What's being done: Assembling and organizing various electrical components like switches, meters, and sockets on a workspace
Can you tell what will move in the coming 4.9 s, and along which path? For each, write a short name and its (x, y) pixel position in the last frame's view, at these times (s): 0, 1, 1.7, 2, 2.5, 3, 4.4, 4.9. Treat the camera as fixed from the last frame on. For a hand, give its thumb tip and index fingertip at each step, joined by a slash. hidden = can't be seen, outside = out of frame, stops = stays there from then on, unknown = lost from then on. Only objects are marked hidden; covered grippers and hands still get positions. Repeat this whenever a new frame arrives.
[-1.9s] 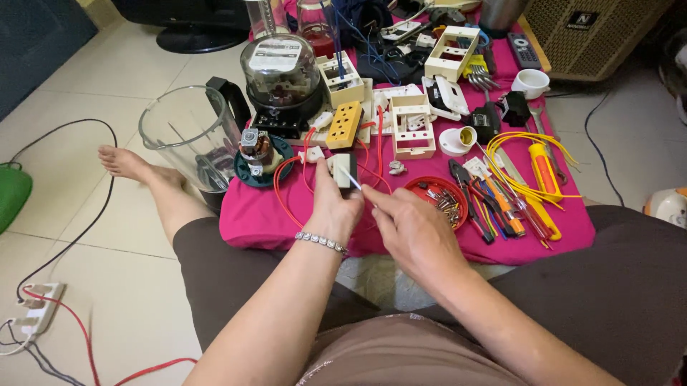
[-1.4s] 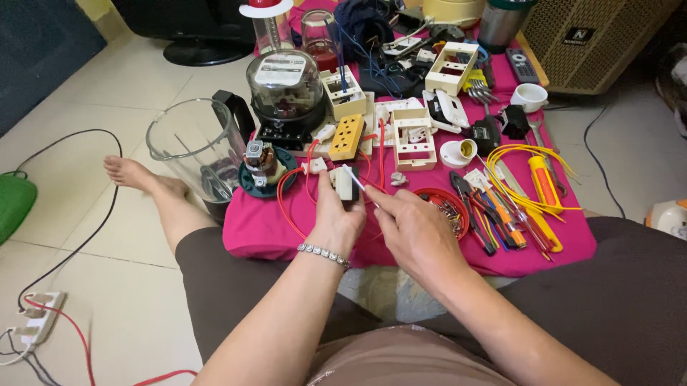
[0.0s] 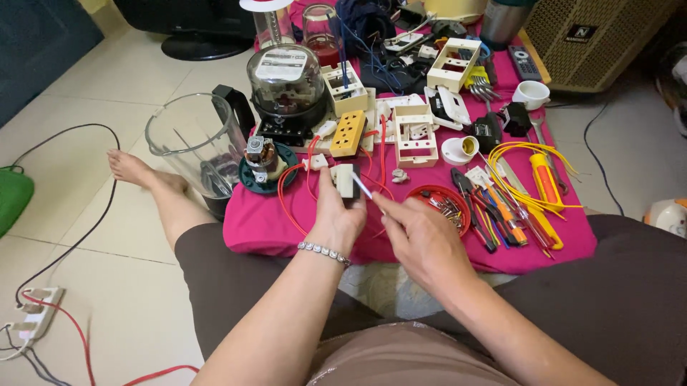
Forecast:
screwdriver with blue handle: (376, 203) (382, 210) (381, 221) (383, 216) (393, 227) (394, 218) stops
left hand: (322, 163)/(336, 170) (325, 166)/(338, 173) (324, 168)/(336, 169) (325, 168)/(337, 173) (330, 172)/(324, 184) (341, 160)/(307, 165) (338, 158)/(322, 141) (330, 160)/(321, 146)
right hand: (386, 222)/(373, 202) (396, 231)/(382, 210) (396, 244)/(383, 220) (398, 234)/(379, 212) (406, 246)/(392, 227) (408, 239)/(391, 217) (409, 242)/(393, 219) (417, 244)/(402, 217)

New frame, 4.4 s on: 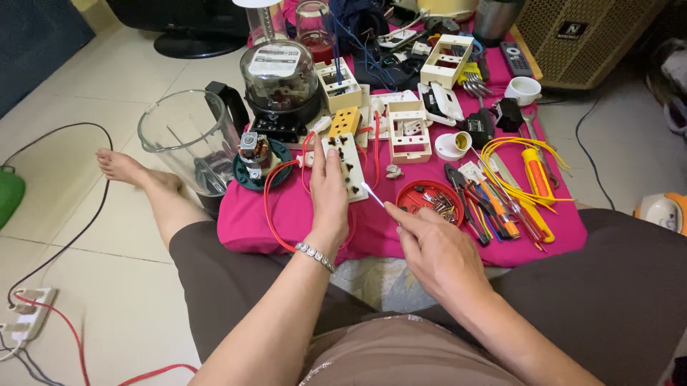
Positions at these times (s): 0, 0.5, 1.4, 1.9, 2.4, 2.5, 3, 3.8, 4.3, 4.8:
white and black socket block with red cord: (346, 168) (345, 166) (355, 167) (354, 166) (358, 164) (357, 161) (357, 164) (362, 168) (357, 169) (350, 172)
screwdriver with blue handle: (389, 211) (392, 212) (384, 205) (382, 213) (381, 212) (382, 208) (382, 207) (386, 210) (399, 200) (390, 201)
left hand: (332, 152)/(316, 135) (324, 154)/(315, 140) (337, 153)/(327, 146) (330, 153)/(323, 149) (335, 152)/(327, 146) (333, 148)/(325, 146) (335, 151)/(325, 149) (340, 156)/(329, 155) (334, 154)/(327, 151) (342, 150)/(324, 148)
right hand: (403, 234)/(388, 212) (411, 235)/(396, 209) (394, 225)/(380, 201) (390, 229)/(376, 207) (388, 227)/(375, 203) (393, 228)/(378, 203) (392, 225)/(378, 204) (392, 225)/(378, 204) (406, 214)/(391, 187) (403, 221)/(388, 199)

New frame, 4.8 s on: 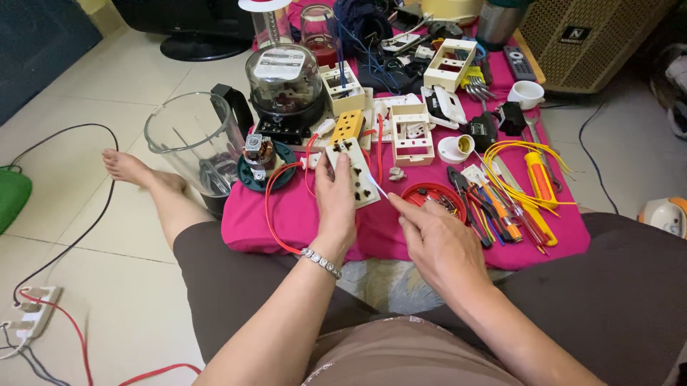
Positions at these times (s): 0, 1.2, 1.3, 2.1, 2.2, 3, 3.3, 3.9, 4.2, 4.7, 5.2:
white and black socket block with red cord: (353, 174) (357, 175) (361, 180) (359, 180) (359, 179) (357, 177) (366, 178) stops
screwdriver with blue handle: (393, 203) (398, 202) (398, 198) (403, 193) (404, 194) (397, 204) (398, 202) (398, 202) (397, 205) (409, 197) (402, 202)
left hand: (345, 152)/(327, 150) (349, 158)/(331, 155) (353, 160)/(334, 157) (349, 155)/(339, 155) (345, 153)/(336, 154) (378, 162)/(332, 152) (376, 165)/(339, 149) (362, 161)/(346, 153) (357, 163)/(343, 154) (367, 162)/(351, 147) (364, 165)/(350, 149)
right hand: (405, 222)/(390, 201) (409, 221)/(393, 199) (408, 218)/(393, 195) (414, 215)/(401, 188) (415, 216)/(401, 189) (406, 224)/(391, 198) (406, 223)/(391, 197) (404, 220)/(393, 195) (406, 223)/(394, 197) (418, 214)/(403, 190) (410, 216)/(393, 195)

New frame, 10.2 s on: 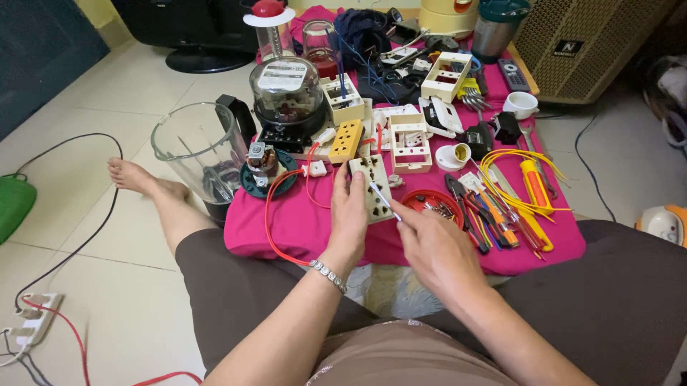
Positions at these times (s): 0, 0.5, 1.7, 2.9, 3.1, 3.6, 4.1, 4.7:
white and black socket block with red cord: (371, 189) (371, 187) (378, 189) (370, 186) (349, 176) (353, 178) (368, 181) (360, 180)
screwdriver with blue handle: (395, 212) (397, 211) (390, 213) (390, 220) (414, 214) (387, 225) (386, 215) (385, 218)
left hand: (359, 173)/(346, 163) (357, 172)/(340, 167) (353, 174)/(352, 161) (343, 169)/(340, 156) (316, 163)/(312, 162) (331, 164)/(321, 155) (348, 167)/(338, 154) (339, 163)/(328, 151)
right hand: (404, 225)/(390, 206) (404, 222)/(387, 194) (397, 227)/(384, 204) (399, 234)/(386, 213) (424, 223)/(412, 197) (394, 237)/(378, 211) (395, 229)/(379, 206) (394, 234)/(380, 212)

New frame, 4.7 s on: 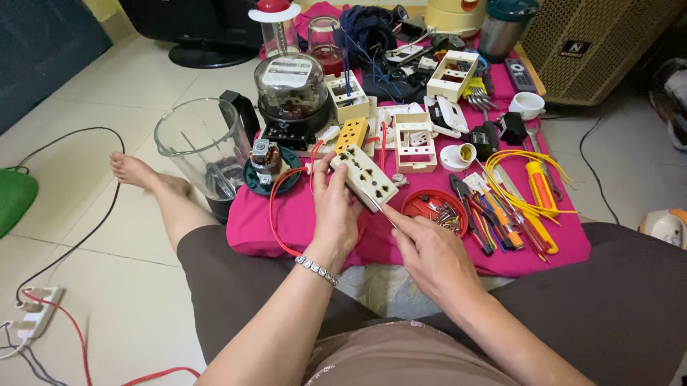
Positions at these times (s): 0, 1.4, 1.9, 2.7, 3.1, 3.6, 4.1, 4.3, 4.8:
white and black socket block with red cord: (364, 179) (360, 187) (363, 189) (364, 193) stops
screwdriver with blue handle: (389, 219) (401, 214) (402, 215) (401, 215) (403, 217) (404, 218) (406, 224) (402, 223) (402, 218)
left hand: (342, 162)/(331, 150) (364, 169)/(332, 144) (364, 171)/(331, 153) (365, 175)/(334, 157) (364, 173)/(335, 155) (369, 178)/(340, 159) (364, 177)/(335, 162) (381, 185)/(336, 167) (372, 182)/(336, 169)
right hand: (397, 235)/(383, 212) (411, 231)/(394, 205) (412, 232)/(396, 207) (411, 232)/(395, 207) (414, 232)/(398, 207) (416, 234)/(399, 210) (417, 241)/(399, 217) (411, 240)/(394, 216) (414, 234)/(399, 211)

